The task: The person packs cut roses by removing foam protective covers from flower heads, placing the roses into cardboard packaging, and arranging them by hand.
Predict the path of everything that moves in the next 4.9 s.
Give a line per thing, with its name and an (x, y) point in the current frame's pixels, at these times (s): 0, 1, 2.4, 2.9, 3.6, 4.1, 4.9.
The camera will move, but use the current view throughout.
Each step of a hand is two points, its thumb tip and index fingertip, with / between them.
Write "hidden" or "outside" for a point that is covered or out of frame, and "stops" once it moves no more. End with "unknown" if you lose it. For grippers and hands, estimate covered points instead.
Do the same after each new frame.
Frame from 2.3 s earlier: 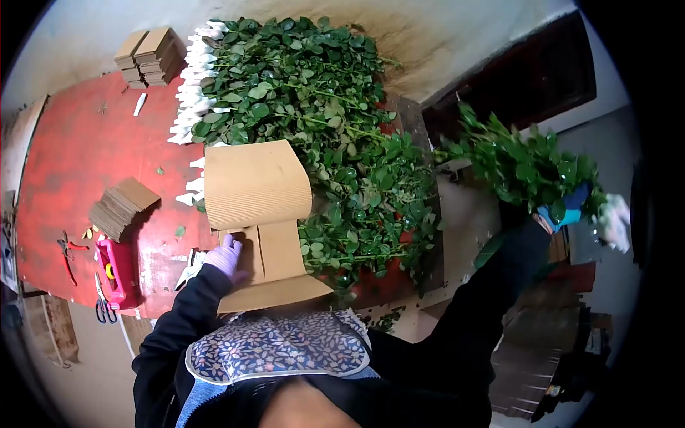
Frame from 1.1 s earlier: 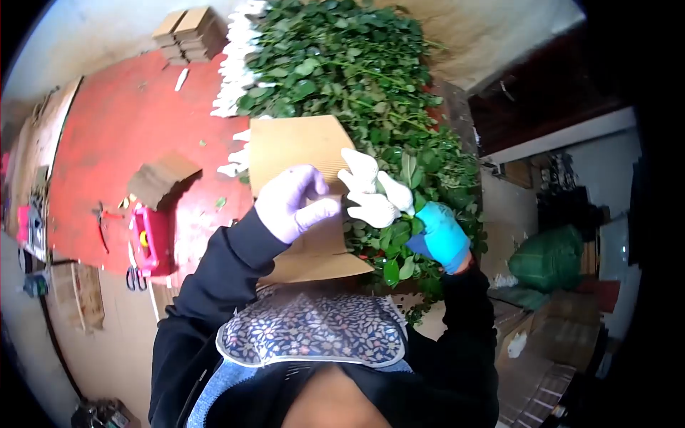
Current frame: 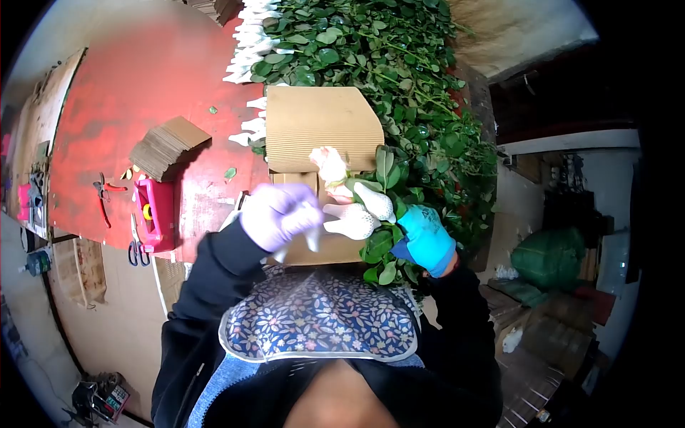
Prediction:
bunch of pink roses: (375, 212) (354, 212) (406, 214) (405, 209) (362, 209) (333, 207) (338, 219)
white foam bud cover: (352, 223) (324, 236) hidden hidden hidden hidden hidden
white foam bud cover: (376, 202) (360, 212) (212, 238) (212, 238) (203, 252) hidden hidden
left hand: (320, 208)/(319, 213) (312, 243)/(300, 249) (206, 320)/(198, 313) (222, 250)/(215, 256) (212, 254)/(211, 266) (289, 230)/(299, 200) (300, 236)/(308, 225)
right hand: (389, 247)/(392, 223) (381, 244)/(380, 220) (411, 206)/(396, 205) (400, 205)/(394, 186) (390, 220)/(379, 215) (368, 230)/(363, 217) (372, 230)/(368, 215)

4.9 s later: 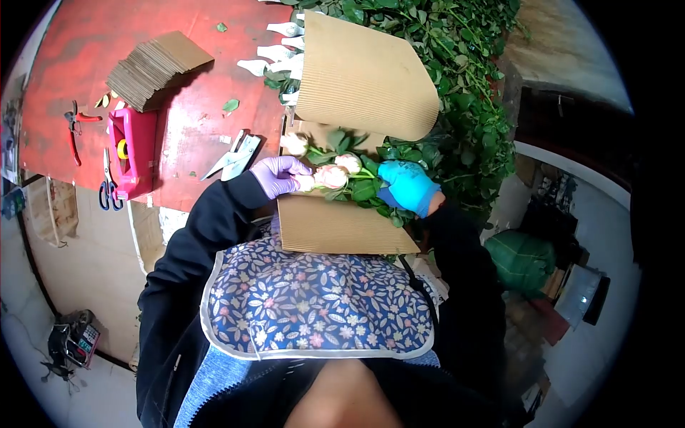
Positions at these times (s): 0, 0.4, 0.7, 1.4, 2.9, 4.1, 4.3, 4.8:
bunch of pink roses: (345, 173) (352, 168) (350, 173) (338, 172) (333, 179) (331, 172) (343, 175) (338, 172)
left hand: (299, 185)/(309, 174) (304, 186)/(313, 180) (302, 193)/(309, 182) (304, 154)/(312, 150) (297, 172)/(309, 167) (294, 185)/(306, 176) stops
right hand: (379, 192)/(377, 175) (411, 182)/(414, 170) (393, 192)/(396, 176) (368, 198)/(365, 174) (365, 199)/(360, 167) (351, 171)/(344, 149) (388, 160)/(379, 145) (378, 171)/(369, 151)

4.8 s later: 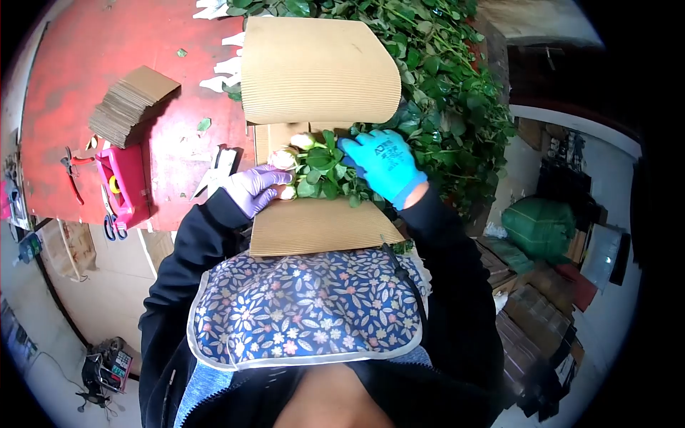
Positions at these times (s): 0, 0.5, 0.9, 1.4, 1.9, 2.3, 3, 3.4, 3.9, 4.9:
bunch of pink roses: (317, 169) (313, 173) (314, 176) (307, 177) (303, 176) (299, 182) (305, 184) (328, 178) (311, 181) (305, 179)
left hand: (276, 192)/(289, 177) (274, 191)/(289, 176) (274, 190)/(287, 176) (274, 190)/(288, 176) (271, 198)/(287, 178) (277, 192)/(284, 175) (283, 200)/(292, 182) (289, 180)/(299, 165) (288, 177)/(297, 165) (283, 195)/(292, 173)
right hand: (359, 161)/(346, 142) (335, 162)/(341, 148) (343, 179)/(328, 177) (313, 171)/(303, 144) (302, 154)/(299, 143) (296, 163)/(293, 153) (313, 170)/(300, 153) (363, 146)/(350, 134) (327, 170)/(315, 153) (311, 163)/(305, 155)

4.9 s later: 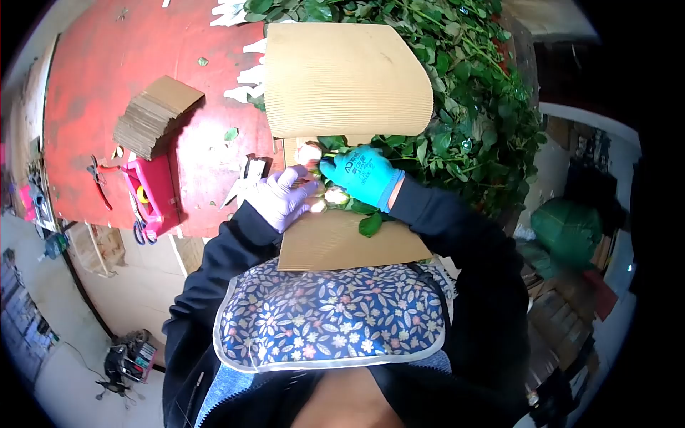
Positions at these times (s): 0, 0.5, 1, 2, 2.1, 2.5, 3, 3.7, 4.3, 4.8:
bunch of pink roses: (332, 187) (336, 186) (334, 189) (328, 177) (323, 176) (324, 178) (324, 180) (341, 177) (347, 168) (348, 170)
left hand: (310, 205)/(319, 184) (312, 208)/(320, 184) (307, 208)/(315, 176) (301, 201)/(305, 161) (302, 202)/(306, 159) (303, 201)/(308, 158) (302, 204)/(311, 157) (322, 177)/(329, 155) (320, 172)/(326, 142) (321, 145)/(330, 152)
right hand: (338, 170)/(332, 162) (331, 155)/(326, 133) (326, 156)/(323, 144) (341, 166)/(339, 154) (327, 148)/(318, 128) (333, 147)/(320, 128) (333, 150)/(321, 130) (348, 141)/(346, 134) (354, 137)/(342, 114) (350, 136)/(345, 117)

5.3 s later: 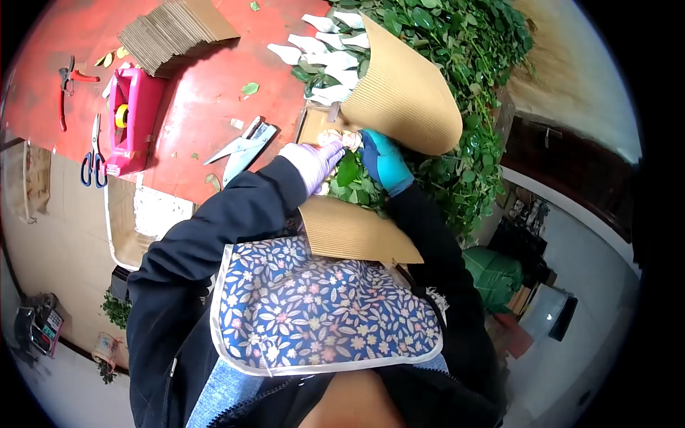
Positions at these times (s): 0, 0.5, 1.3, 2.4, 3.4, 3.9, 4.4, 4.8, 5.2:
bunch of pink roses: (348, 171) (349, 172) (337, 169) (326, 159) (326, 155) (352, 166) hidden hidden hidden
corrugated cardboard wrap: (377, 139) (377, 139) (377, 139) (377, 139) (377, 139) (377, 139) (366, 185) (334, 170) (338, 175)
left hand: (323, 170)/(338, 150) (323, 174)/(339, 144) (316, 189)/(337, 146) (295, 182)/(316, 132) (268, 151)/(279, 135) (300, 167)/(325, 140) (301, 162)/(323, 137) (259, 161)/(274, 142) (207, 28)/(161, 20)
right hand: (360, 145)/(359, 133) (360, 149)/(356, 138) (352, 139)/(351, 121) (368, 169)/(369, 157) (343, 181)/(334, 165) (444, 115)/(454, 94) (451, 162)/(422, 133) (321, 174)/(326, 135) (317, 194)/(321, 145)

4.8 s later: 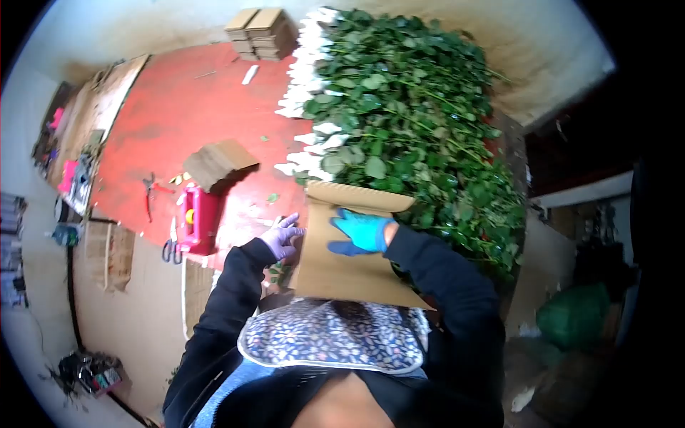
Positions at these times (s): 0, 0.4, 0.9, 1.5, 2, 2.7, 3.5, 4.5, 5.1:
corrugated cardboard wrap: (351, 246) (355, 249) (353, 261) (360, 246) (358, 248) stops
small cardboard divider: (238, 154) (235, 155) (267, 199) (321, 232) (314, 229) (322, 229) (333, 232) stops
left hand: (291, 247)/(301, 232) (238, 152)/(204, 145) (259, 214)/(263, 201) (326, 247)/(316, 244) (316, 259)/(310, 249) (319, 252)/(312, 242) (324, 250)/(325, 210) (327, 232)/(324, 221) (329, 233)/(322, 223)
right hand: (335, 248)/(336, 219) (336, 264)/(334, 227) (337, 259)/(333, 225) (330, 258)/(321, 227) (333, 257)/(321, 225) (334, 254)/(327, 220) (338, 283)/(334, 268) (369, 116)/(379, 110) (377, 108)/(382, 100)

